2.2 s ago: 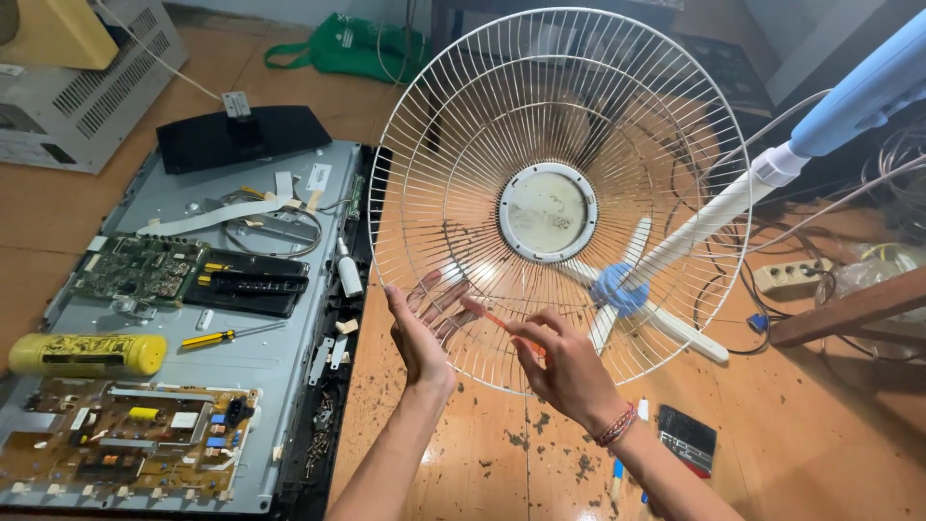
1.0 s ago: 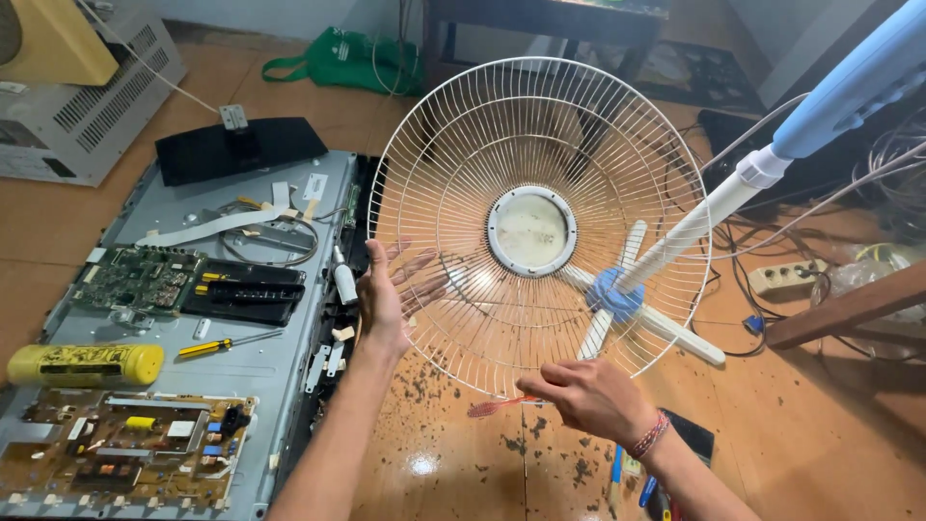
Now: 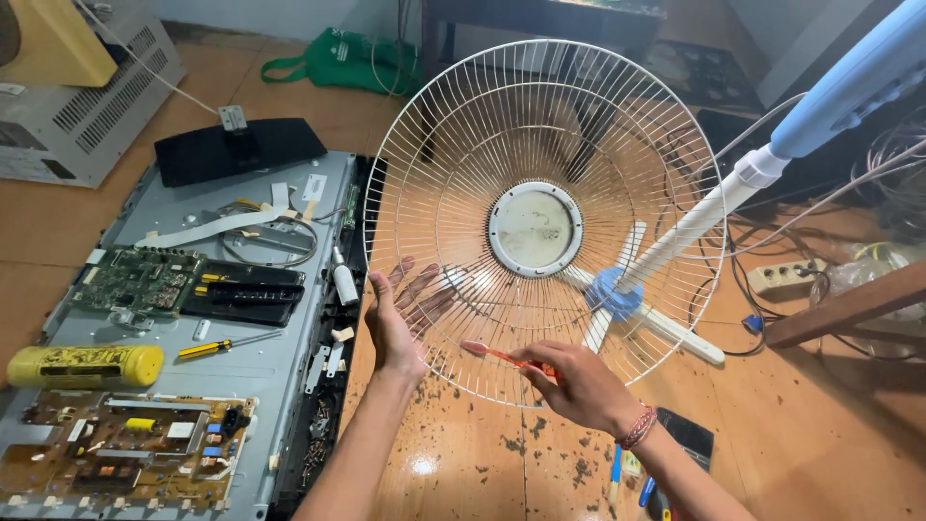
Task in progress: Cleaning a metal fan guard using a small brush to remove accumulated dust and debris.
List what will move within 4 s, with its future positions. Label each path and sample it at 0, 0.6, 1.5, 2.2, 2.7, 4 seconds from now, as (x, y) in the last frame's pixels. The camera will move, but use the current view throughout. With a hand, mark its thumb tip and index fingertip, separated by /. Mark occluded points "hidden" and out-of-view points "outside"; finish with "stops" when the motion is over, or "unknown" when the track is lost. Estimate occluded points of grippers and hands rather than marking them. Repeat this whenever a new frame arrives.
white wire fan guard: (540, 226) (538, 232) (535, 239) (541, 241) stops
orange toothbrush: (508, 357) (509, 349) (529, 325) (544, 306) (536, 320) (533, 305)
left hand: (364, 277)/(407, 257) (370, 276)/(412, 262) (371, 287)/(411, 270) (366, 278)/(409, 273) (365, 279)/(412, 272) (370, 295)/(412, 285)
right hand: (523, 371)/(510, 364) (523, 365)/(514, 354) (538, 346)/(529, 326) (558, 320)/(549, 310) (550, 332)/(537, 331) (543, 320)/(532, 308)

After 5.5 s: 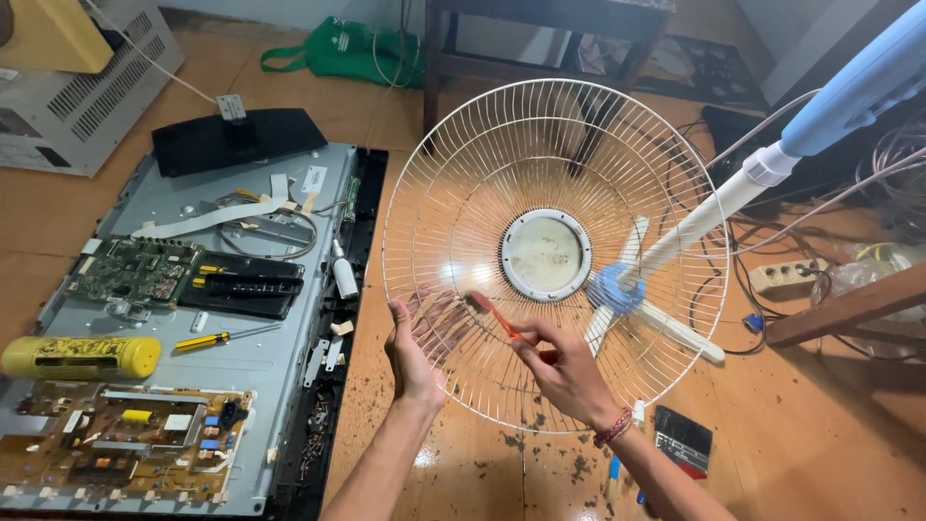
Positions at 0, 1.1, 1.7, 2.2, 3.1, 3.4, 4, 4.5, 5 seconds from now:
white wire fan guard: (550, 255) (549, 248) (533, 243) (508, 223) (488, 207) (487, 206) (481, 207) (489, 215) (495, 224)
orange toothbrush: (505, 324) (498, 331) (525, 331) (526, 338) (534, 391) (538, 387) (549, 373) (541, 384) (541, 388)
left hand: (384, 298)/(422, 289) (389, 295)/(430, 278) (378, 293)/(416, 279) (357, 286)/(395, 267) (339, 275)/(378, 255) (334, 274)/(374, 254) (332, 276)/(372, 256) (339, 277)/(378, 260) (344, 278)/(384, 265)
right hand: (517, 341)/(503, 326) (516, 352)/(499, 340) (542, 340)/(522, 331) (537, 363)/(529, 342) (546, 410)/(525, 395) (556, 405)/(533, 393) (560, 390)/(546, 374) (557, 400)/(541, 390) (563, 402)/(541, 391)

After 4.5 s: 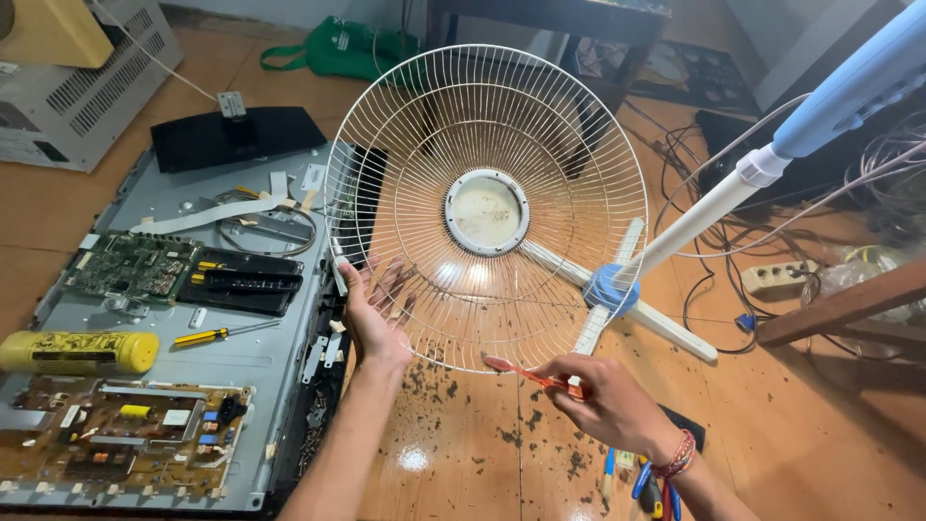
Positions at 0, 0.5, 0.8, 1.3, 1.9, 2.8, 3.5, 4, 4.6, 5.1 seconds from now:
white wire fan guard: (486, 210) (492, 220) (490, 218) (510, 241) (523, 249) (534, 257) (525, 249) stops
orange toothbrush: (535, 378) (535, 381) (535, 386) (523, 320) (504, 335) (494, 330) (502, 349) (505, 351) (507, 335) (505, 332)
left hand: (337, 268)/(375, 254) (341, 270)/(382, 259) (342, 271)/(382, 259) (358, 275)/(396, 273) (368, 278)/(406, 278) (379, 292)/(416, 283) (371, 288)/(410, 279) stops
right hand: (551, 393)/(536, 383) (557, 395)/(536, 385) (555, 397)/(538, 392) (536, 333)/(521, 316) (519, 349)/(503, 338) (501, 343)/(492, 333) (512, 361)/(499, 352) (513, 361)/(505, 360) (516, 349)/(509, 336) (514, 346)/(506, 335)

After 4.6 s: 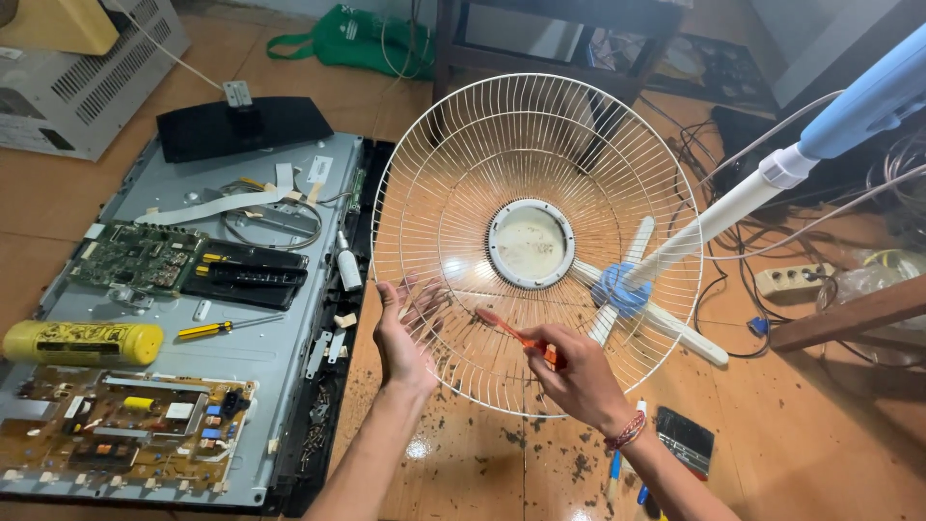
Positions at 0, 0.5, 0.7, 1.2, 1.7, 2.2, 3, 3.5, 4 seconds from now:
white wire fan guard: (534, 245) (538, 244) (536, 251) (534, 248) (535, 251) (526, 249) (505, 258) (495, 260) (489, 273)
orange toothbrush: (517, 336) (514, 332) (515, 345) (516, 338) (523, 329) (518, 332) (490, 353) (480, 367) (474, 360)
left hand: (376, 288)/(416, 275) (381, 287)/(418, 275) (381, 291)/(418, 279) (377, 283)/(414, 277) (378, 284)/(414, 280) (367, 296)/(409, 280) (348, 304)/(391, 292) (340, 308)/(382, 296) (335, 318)/(377, 306)
right hand: (525, 351)/(518, 337) (523, 347)/(515, 336) (526, 358)/(515, 350) (525, 347)/(513, 338) (535, 341)/(525, 332) (527, 348)/(519, 337) (498, 365)/(498, 365) (488, 379)/(484, 377) (481, 372)/(480, 374)

